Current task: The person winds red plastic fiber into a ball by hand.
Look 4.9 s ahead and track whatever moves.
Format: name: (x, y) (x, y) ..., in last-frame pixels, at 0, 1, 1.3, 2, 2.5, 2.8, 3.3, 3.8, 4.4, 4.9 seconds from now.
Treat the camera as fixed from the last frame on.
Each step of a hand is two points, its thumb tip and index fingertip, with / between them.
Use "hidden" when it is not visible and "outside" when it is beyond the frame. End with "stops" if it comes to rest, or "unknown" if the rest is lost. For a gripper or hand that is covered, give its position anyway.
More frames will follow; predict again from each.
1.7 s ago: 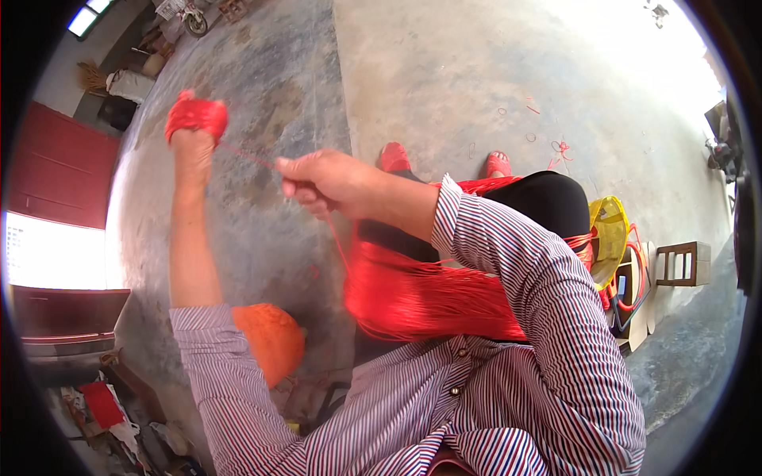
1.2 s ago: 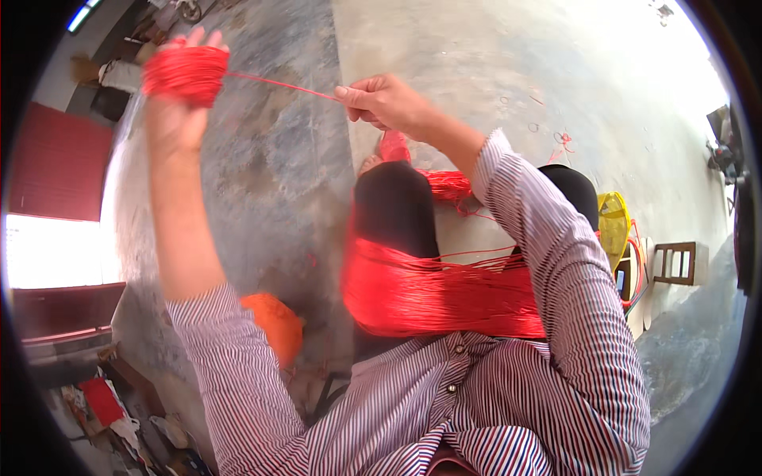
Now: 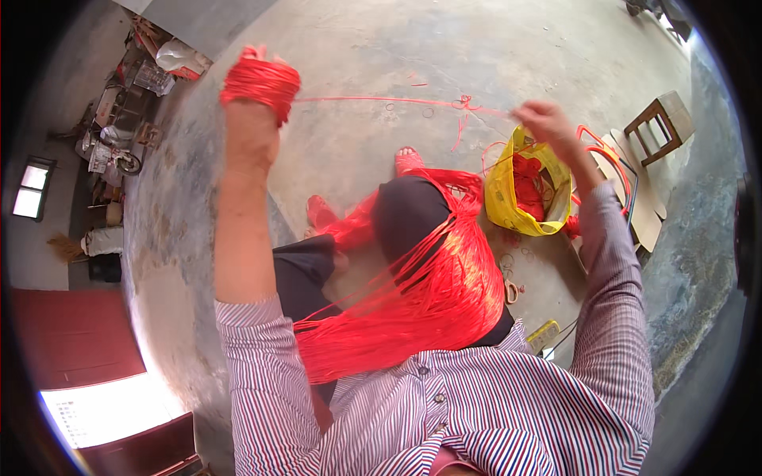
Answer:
red plastic fiber ball: (261, 86) (270, 243) (346, 269) (133, 269) (104, 363) (102, 334) (109, 334) (138, 273) (166, 294) (134, 276)
large red plastic fiber skein: (411, 312) (411, 312) (411, 312) (411, 312) (411, 312) (411, 312) (355, 287) (412, 322) stops
left hand: (297, 65)/(285, 49) (278, 240)/(276, 167) (320, 285)/(325, 267) (149, 263)/(139, 253) (89, 359)/(84, 316) (89, 333)/(88, 318) (95, 335)/(94, 323) (92, 289)/(96, 257) (187, 292)/(177, 267) (114, 275)/(119, 255)
right hand: (521, 105)/(522, 118) (327, 224)/(309, 217) (293, 189)/(318, 216) (206, 241)/(239, 257) (141, 287)/(160, 291) (275, 350)/(272, 329) (281, 307)/(275, 307) (308, 351)/(313, 326) (180, 265)/(199, 280) (227, 172)/(239, 177)

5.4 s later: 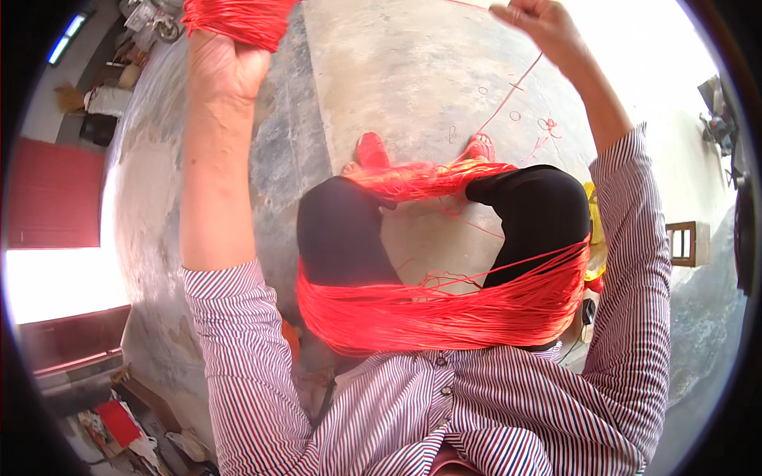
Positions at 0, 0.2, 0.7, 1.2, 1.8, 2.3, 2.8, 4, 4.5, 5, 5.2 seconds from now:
red plastic fiber ball: (238, 20) (304, 11) outside (636, 86) (621, 100) (427, 68) (158, 141) (238, 146) (243, 135) (330, 58) (380, 109)
large red plastic fiber skein: (441, 319) (441, 319) (441, 319) (441, 319) (441, 319) (441, 319) (441, 319) (441, 319) (433, 287) (442, 321) (442, 321)
left hand: (206, 1)/outside (331, 35)/(321, 36) (424, 31)/(420, 27) (649, 110)/(651, 83) (621, 150)/(628, 144) (431, 130)/(433, 118) (201, 145)/(188, 114) (227, 121)/(246, 102) (231, 113)/(256, 92) (355, 73)/(361, 55) (376, 145)/(384, 140)
right hand: (493, 5)/(514, 22) (558, 18)/(562, 39) (566, 96)/(564, 115) (625, 155)/(614, 173) (624, 193)/(612, 209) (521, 160)/(531, 206) (243, 139)/(276, 159) (397, 172)/(404, 190) (350, 323)/(347, 314) (375, 117)/(369, 136) (438, 77)/(442, 107)

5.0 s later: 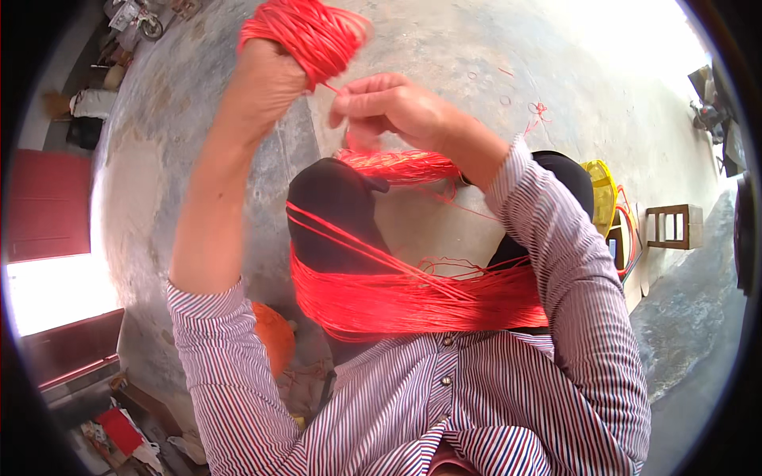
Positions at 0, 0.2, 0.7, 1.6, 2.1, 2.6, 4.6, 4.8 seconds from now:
red plastic fiber ball: (304, 36) (358, 87) (439, 37) (373, 56) (369, 70) (409, 78) (413, 66) (413, 64)
left hand: (329, 49)/(335, 32) (354, 124)/(362, 119) outside (355, 12)/(399, 10) (351, 11)/(402, 14) (412, 23)/(463, 29) (409, 31)/(428, 29) (417, 27)/(434, 24)
right hand: (350, 93)/(345, 113) (414, 49)/(421, 81) (535, 87)/(529, 102) (365, 146)/(370, 150) (362, 162)/(361, 164) (553, 15)/(543, 21) (478, 184)/(490, 181) (466, 217)/(478, 213)

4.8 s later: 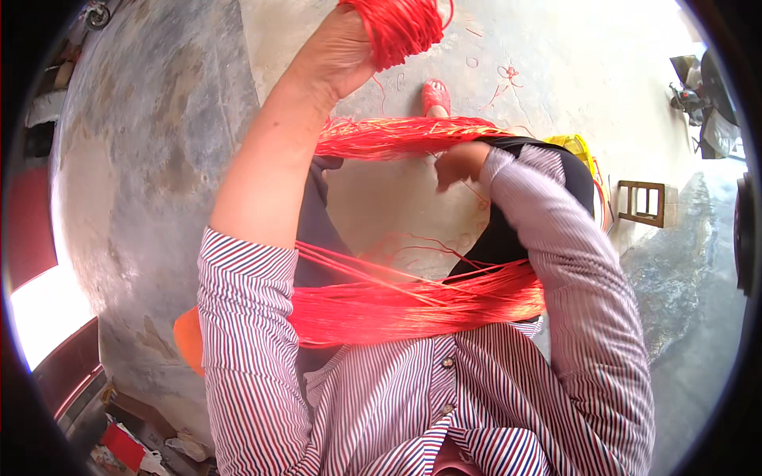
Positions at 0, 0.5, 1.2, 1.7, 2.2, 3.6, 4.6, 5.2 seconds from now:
red plastic fiber ball: (399, 26) (408, 25) (420, 32) (413, 32) (423, 65) (467, 113) outside hidden
left hand: outside outside outside (436, 6)/outside (447, 71)/(452, 35) (489, 126)/(499, 116) outside unknown
right hand: (440, 190)/(453, 186) (437, 186)/(446, 177) (404, 270)/(393, 267) (409, 202)/(410, 196) (434, 92)/(434, 93) (457, 92)/(456, 73) (504, 53)/(492, 87) (507, 80)/(489, 90)

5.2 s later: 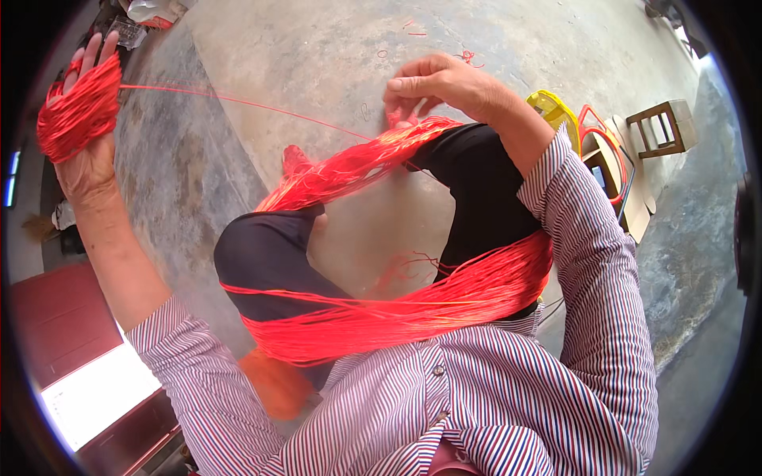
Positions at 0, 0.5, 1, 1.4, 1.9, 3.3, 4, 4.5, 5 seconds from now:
red plastic fiber ball: (80, 109) (136, 123) (257, 121) (271, 124) (264, 145) (173, 197) (52, 211) (90, 212) (249, 116)
large red plastic fiber skein: (405, 312) (405, 312) (405, 312) (425, 314) (414, 306) (382, 296) (391, 317) stops
left hand: (56, 99)/(83, 45) (119, 94)/(140, 59) (245, 90)/(264, 66) (268, 94)/(280, 71) (263, 119)/(270, 94) (131, 199)/(165, 111) (33, 252)/(37, 192) (69, 227)/(75, 195) (237, 98)/(251, 80)
right hand: (391, 88)/(389, 103) (482, 100)/(474, 98) (496, 185)/(486, 180) (474, 190)/(476, 183) (488, 173)/(493, 166) (323, 380)/(307, 368) (420, 195)/(426, 183) (420, 230)/(436, 224) (418, 285)/(424, 279)

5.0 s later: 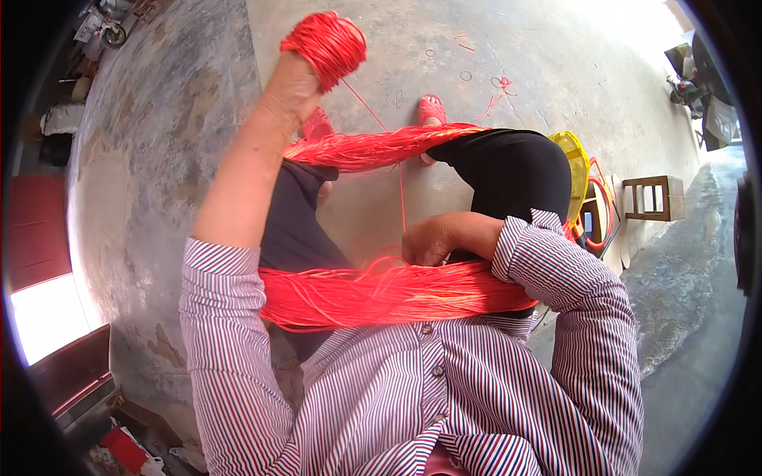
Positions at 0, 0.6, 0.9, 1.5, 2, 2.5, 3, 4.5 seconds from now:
red plastic fiber ball: (326, 48) (357, 74) (364, 81) (400, 160) (415, 145) (440, 145) (430, 152) (388, 149)
left hand: (329, 24)/(342, 17) (366, 53)/(375, 44) (370, 59)/(380, 51) (423, 190)/(436, 169) (415, 131)/(432, 136) (372, 105)/(364, 101) (446, 162)/(442, 64) (412, 160)/(406, 154)
right hand: (420, 273)/(425, 269) (411, 166)/(416, 167) (413, 177)/(422, 174) (412, 143)/(388, 103) (426, 128)/(428, 110) (456, 128)/(456, 122) (435, 133)/(435, 122) (506, 140)/(493, 112)

